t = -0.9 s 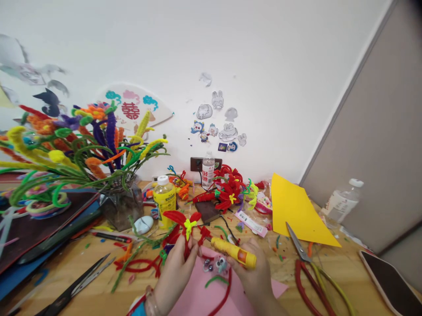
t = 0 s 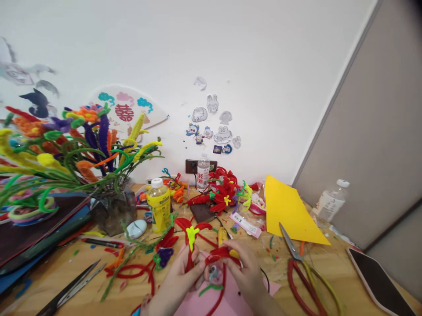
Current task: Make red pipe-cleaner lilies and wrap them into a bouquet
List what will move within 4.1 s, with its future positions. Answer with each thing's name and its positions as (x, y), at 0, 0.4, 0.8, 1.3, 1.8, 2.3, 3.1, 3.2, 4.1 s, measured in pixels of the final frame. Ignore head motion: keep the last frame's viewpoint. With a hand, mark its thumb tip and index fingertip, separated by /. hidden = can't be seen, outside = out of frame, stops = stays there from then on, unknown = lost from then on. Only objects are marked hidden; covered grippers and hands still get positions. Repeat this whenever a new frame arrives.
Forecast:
red pipe-cleaner lily with yellow center: (192, 234) (201, 242) (209, 246) (214, 252) (216, 254) (214, 256) (217, 261) stops
red pipe-cleaner petal: (218, 254) (226, 254) (228, 257) (231, 264) (232, 266) (230, 269) (230, 273) (230, 274) (229, 284)
left hand: (209, 257)/(198, 265) (202, 254)/(202, 271) (211, 256)/(215, 272) (213, 261)/(222, 287) unknown
right hand: (226, 257)/(223, 246) (231, 256)/(227, 252) (231, 258)/(227, 255) (232, 260)/(228, 261) (230, 265)/(224, 262) (228, 266)/(222, 263) (230, 267)/(223, 264) (230, 267)/(223, 264) (228, 272)/(220, 272)

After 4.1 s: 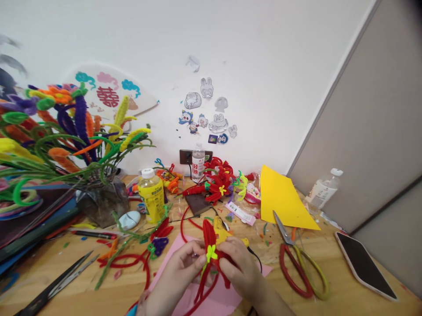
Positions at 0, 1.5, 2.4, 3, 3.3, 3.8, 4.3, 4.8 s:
red pipe-cleaner lily with yellow center: (211, 253) (211, 251) (210, 260) (210, 259) (211, 253) (211, 247) (206, 251) (192, 231)
red pipe-cleaner petal: (223, 270) (221, 274) (227, 280) (222, 284) (224, 274) (228, 246) (222, 257) (206, 233)
left hand: (210, 257)/(204, 264) (209, 264)/(208, 261) (213, 273)/(210, 270) (210, 268)/(212, 265) (211, 267)/(212, 258) (201, 249)/(213, 248) (204, 252)/(210, 240) (188, 236)/(182, 222)
right hand: (222, 259)/(213, 259) (221, 261)/(215, 260) (223, 268)/(217, 266) (220, 261)/(213, 267) (221, 258)/(214, 260) (218, 247)/(219, 243) (213, 250)/(212, 245) (227, 239)/(220, 223)

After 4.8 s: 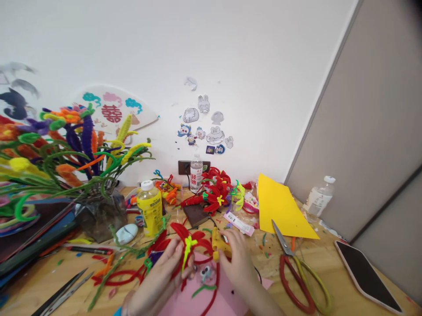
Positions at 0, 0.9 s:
red pipe-cleaner lily with yellow center: (190, 243) (198, 252)
red pipe-cleaner petal: (204, 245) (211, 252)
left hand: (186, 249)/(181, 234) (193, 252)/(193, 239)
right hand: (225, 252)/(218, 235) (212, 257)/(208, 243)

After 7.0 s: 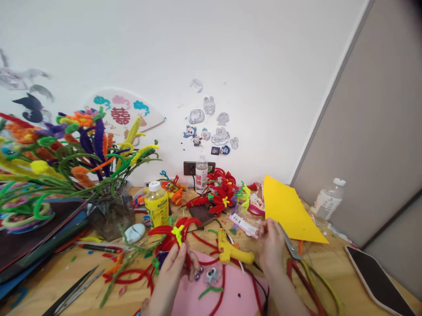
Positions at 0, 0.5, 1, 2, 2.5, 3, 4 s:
yellow hot glue gun: (228, 250) (228, 250) (225, 249) (263, 219) (258, 225) (251, 229) (227, 242)
red pipe-cleaner lily with yellow center: (177, 233) (174, 231) (164, 226) (156, 226) (159, 223) hidden hidden
red pipe-cleaner petal: (191, 222) (188, 221) (176, 220) (168, 219) (172, 218) hidden hidden
red pipe-cleaner petal: (164, 245) (164, 245) (164, 245) (164, 245) (164, 245) (164, 245) (173, 235)
left hand: (191, 245)/(195, 262) (184, 241)/(188, 259) (172, 234)/(169, 240) (171, 235)/(158, 242) (172, 235)/(161, 242) unknown
right hand: (266, 219)/(263, 226) (243, 228)/(239, 226) (233, 237)/(232, 226) (257, 221)/(256, 217) (253, 226)/(251, 222) (251, 230)/(249, 218) (233, 244)/(229, 241)

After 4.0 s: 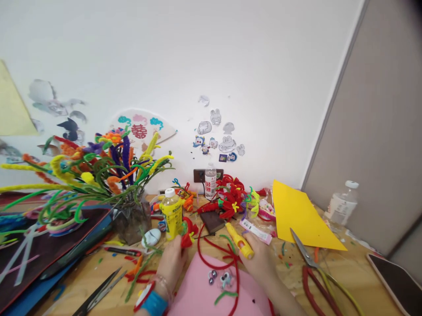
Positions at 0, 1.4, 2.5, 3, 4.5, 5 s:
yellow hot glue gun: (239, 241) (234, 254) (228, 259) (230, 254) (231, 259) (231, 259)
red pipe-cleaner lily with yellow center: hidden (155, 233) (150, 233) (160, 231) (202, 238) (215, 249)
red pipe-cleaner petal: hidden (168, 216) (163, 215) (173, 216) (214, 234) hidden
red pipe-cleaner petal: (187, 239) (193, 240) (189, 238) (196, 246) (232, 252) (232, 256)
left hand: (184, 245)/(187, 247) (185, 236)/(170, 246) (182, 234)/(167, 244) (188, 238)/(174, 247) (205, 248)/(211, 270) (215, 264)/(218, 269)
right hand: (245, 247)/(241, 245) (230, 265)/(238, 270) (226, 264)/(236, 269) (238, 266)/(232, 247) (239, 248)/(233, 249) (233, 253)/(230, 255)

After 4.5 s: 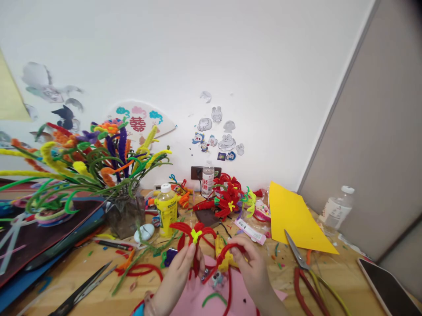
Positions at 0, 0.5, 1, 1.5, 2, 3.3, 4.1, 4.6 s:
red pipe-cleaner lily with yellow center: (196, 235) (208, 247) (211, 249) (212, 250) (213, 252) (214, 259) stops
red pipe-cleaner petal: (226, 251) (226, 255) (228, 259) (227, 260) (228, 262) (229, 265) (229, 266) (230, 270)
left hand: (199, 245)/(204, 268) (208, 262)/(210, 267) (210, 266)/(213, 260) (202, 253)/(204, 246) (207, 255)/(208, 256) (209, 257)/(207, 263) (210, 258)/(207, 265) (210, 258)/(211, 265)
right hand: (233, 247)/(228, 248) (227, 252)/(224, 254) (228, 256)/(223, 255) (223, 258)/(219, 257) (222, 260)/(218, 258) (220, 265)/(214, 252) (217, 265)/(213, 244) (221, 265)/(222, 263)

